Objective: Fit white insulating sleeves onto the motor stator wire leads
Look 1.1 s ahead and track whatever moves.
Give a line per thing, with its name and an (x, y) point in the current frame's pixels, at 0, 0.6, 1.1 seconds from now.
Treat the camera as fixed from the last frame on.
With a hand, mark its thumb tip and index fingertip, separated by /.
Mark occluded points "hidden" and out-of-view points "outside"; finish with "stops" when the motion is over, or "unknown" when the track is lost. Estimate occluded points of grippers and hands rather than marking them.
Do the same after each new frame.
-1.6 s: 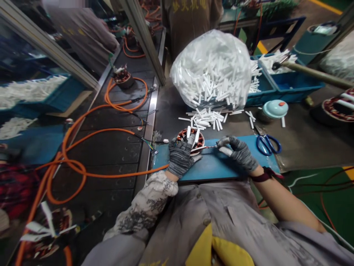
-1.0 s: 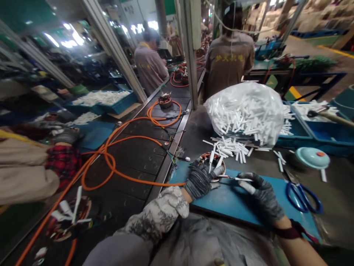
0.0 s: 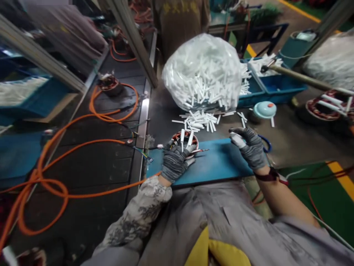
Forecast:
right hand: (231, 136)/(229, 133) (208, 156)/(206, 145) (215, 143)/(209, 144)

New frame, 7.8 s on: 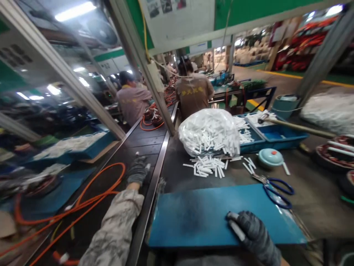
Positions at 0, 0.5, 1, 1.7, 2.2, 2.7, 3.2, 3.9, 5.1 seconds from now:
left hand: (148, 163)/(147, 158) (178, 165)/(177, 162) (180, 167)/(180, 163) (181, 167)/(180, 165) (180, 169)/(178, 167) (179, 168)/(178, 167) (181, 169)/(179, 166) (182, 167)/(182, 164) (182, 167)/(182, 164)

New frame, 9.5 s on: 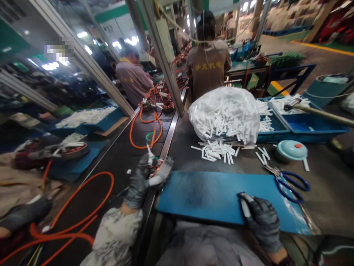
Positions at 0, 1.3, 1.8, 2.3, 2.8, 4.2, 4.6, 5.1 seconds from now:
copper-wound stator with orange cable: (158, 171) (197, 190) (198, 191) (199, 189) (196, 193) (198, 196) stops
left hand: (164, 174)/(154, 155) (195, 181)/(191, 180) (205, 177)/(200, 179) (202, 179)/(201, 177) (194, 182)/(194, 184) (202, 191)/(206, 183) (199, 189)/(201, 186) (199, 193)/(204, 174)
right hand: (245, 202)/(242, 195) (212, 176)/(221, 184) (203, 203)/(201, 202) (217, 184)/(210, 172) (201, 186)/(197, 183) (211, 195)/(202, 186) (203, 192)/(200, 189) (201, 192)/(200, 189)

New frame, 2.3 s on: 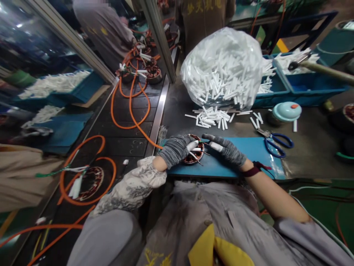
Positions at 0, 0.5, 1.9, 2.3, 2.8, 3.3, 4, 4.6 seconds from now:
left hand: (195, 142)/(194, 142) (188, 146)/(188, 148) (196, 153)/(199, 146) (192, 150)/(194, 148) (192, 153)/(197, 138) (193, 151)/(199, 140) (203, 133)/(202, 130) (189, 155)/(192, 144)
right hand: (210, 145)/(204, 136) (194, 148)/(190, 147) (203, 155)/(195, 149) (196, 153)/(193, 151) (195, 153)/(193, 152) (195, 152)/(192, 151) (211, 140)/(210, 137) (196, 142)/(198, 146)

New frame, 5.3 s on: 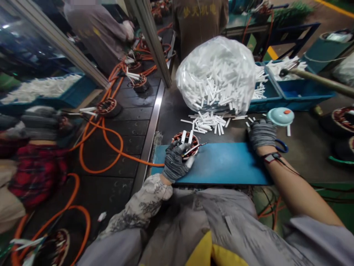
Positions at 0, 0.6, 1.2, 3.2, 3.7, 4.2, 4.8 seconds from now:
copper-wound stator with orange cable: (186, 146) (178, 146) (181, 147) outside stops
copper-wound stator with orange cable: (109, 108) (109, 108) (109, 108) (109, 108) (125, 134) (147, 144) (197, 164)
white insulating sleeve: (248, 125) (209, 142) (197, 154) hidden hidden hidden hidden
left hand: (192, 156)/(189, 146) (188, 153)/(191, 150) (193, 160)/(192, 153) unknown
right hand: (244, 124)/(249, 128) (213, 142)/(209, 139) (200, 145)/(205, 161) (227, 155)/(220, 156) (228, 155)/(221, 156) (218, 156)/(213, 154) (203, 158)/(191, 152)

